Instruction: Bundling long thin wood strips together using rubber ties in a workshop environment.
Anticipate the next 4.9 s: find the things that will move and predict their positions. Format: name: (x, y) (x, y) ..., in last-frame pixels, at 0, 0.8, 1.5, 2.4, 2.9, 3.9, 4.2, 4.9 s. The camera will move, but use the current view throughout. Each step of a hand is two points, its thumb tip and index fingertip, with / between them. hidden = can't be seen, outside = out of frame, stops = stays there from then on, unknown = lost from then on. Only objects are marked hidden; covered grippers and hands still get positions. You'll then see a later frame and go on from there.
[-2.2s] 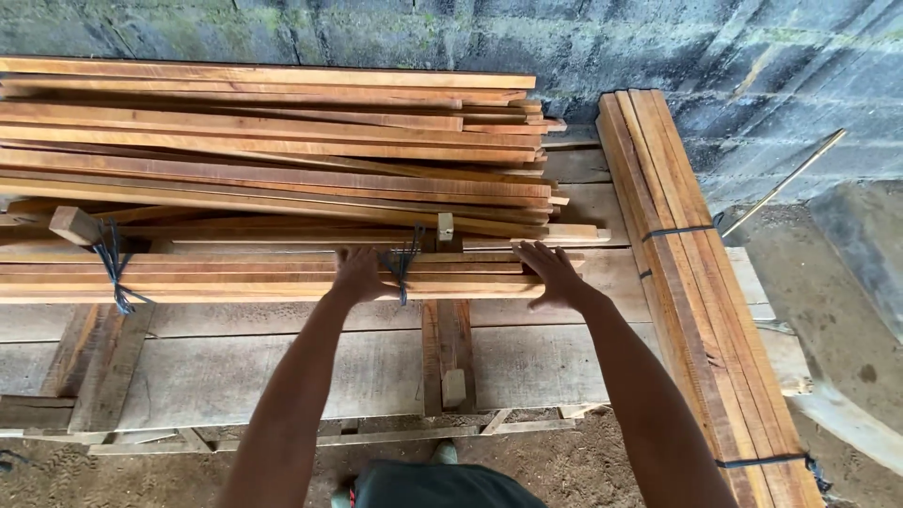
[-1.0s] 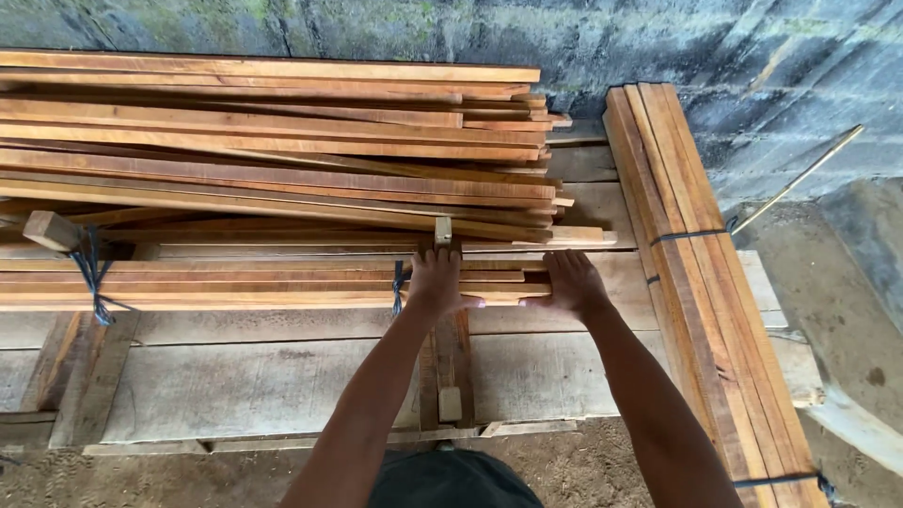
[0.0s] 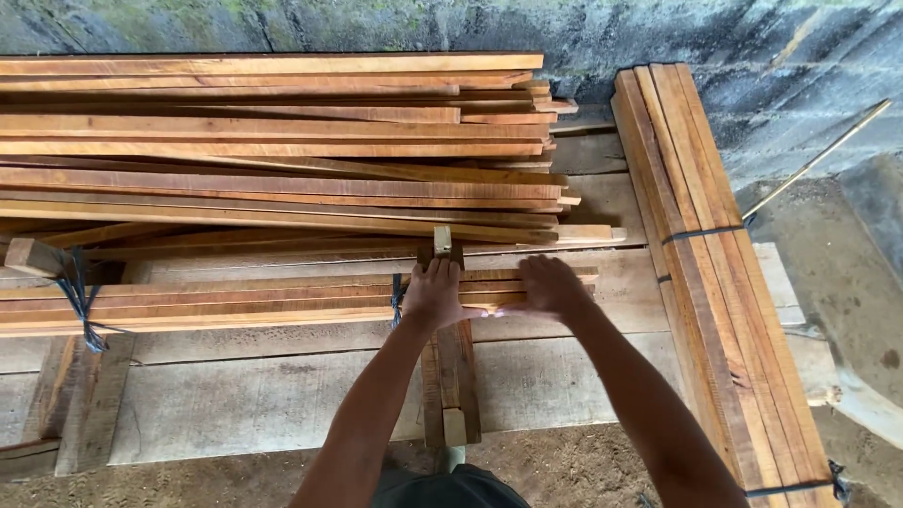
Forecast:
bundle of thin wood strips with two black ties: (236, 303) (231, 296) (233, 287) (244, 288) (248, 289) (209, 291) (205, 298) (201, 298)
left hand: (481, 312)/(453, 272) (348, 309)/(332, 246) (277, 288)/(258, 267) (280, 313)/(264, 264) (270, 307)/(273, 260) (11, 314)/outside (15, 323)/outside (13, 321)/outside
right hand: (504, 313)/(525, 271) (484, 310)/(507, 269) (341, 305)/(345, 246) (312, 307)/(321, 267) (319, 312)/(335, 267) (106, 321)/(128, 265) (86, 332)/(112, 264) (122, 312)/(129, 276)

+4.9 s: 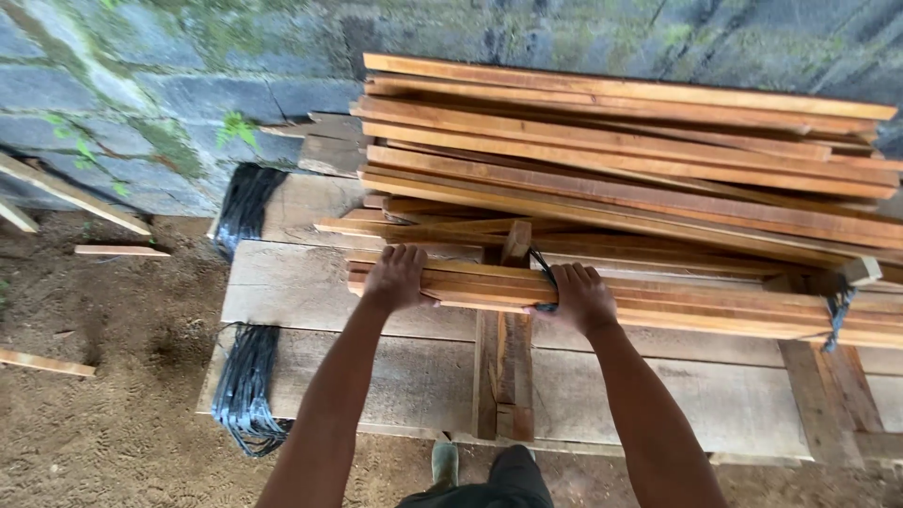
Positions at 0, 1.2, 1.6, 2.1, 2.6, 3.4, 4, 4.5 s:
bundle of thin wood strips with two black ties: (674, 306) (659, 300) (662, 306) (662, 305) (660, 300) (671, 300) (656, 303) (668, 304)
left hand: (427, 306)/(419, 262) (325, 259)/(340, 251) (333, 260)/(353, 256) (347, 259)/(354, 254) (333, 252)/(339, 255) (394, 270)/(387, 259) (439, 283)/(424, 259) (547, 315)/(548, 275)
right hand: (534, 308)/(553, 276) (424, 302)/(450, 262) (422, 303)/(450, 265) (420, 302)/(454, 268) (432, 305)/(449, 263) (432, 308)/(450, 267) (472, 320)/(453, 265) (597, 335)/(582, 279)

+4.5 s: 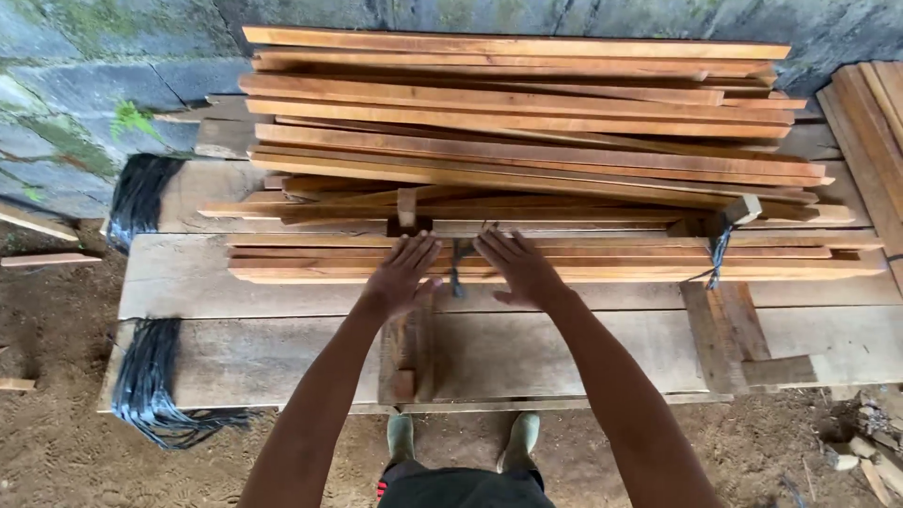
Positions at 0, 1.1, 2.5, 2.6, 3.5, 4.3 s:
bundle of thin wood strips with two black ties: (557, 260) (565, 260) (567, 300) (567, 296) (563, 275) (561, 270)
left hand: (442, 282)/(440, 242) (516, 280)/(500, 240) (528, 322)/(496, 285) (522, 316)/(495, 280) (552, 272)/(540, 244) (511, 303)/(482, 246)
right hand: (497, 298)/(475, 243) (633, 280)/(652, 223) (647, 317)/(664, 285) (647, 317)/(662, 283) (585, 280)/(589, 247) (640, 303)/(660, 244)

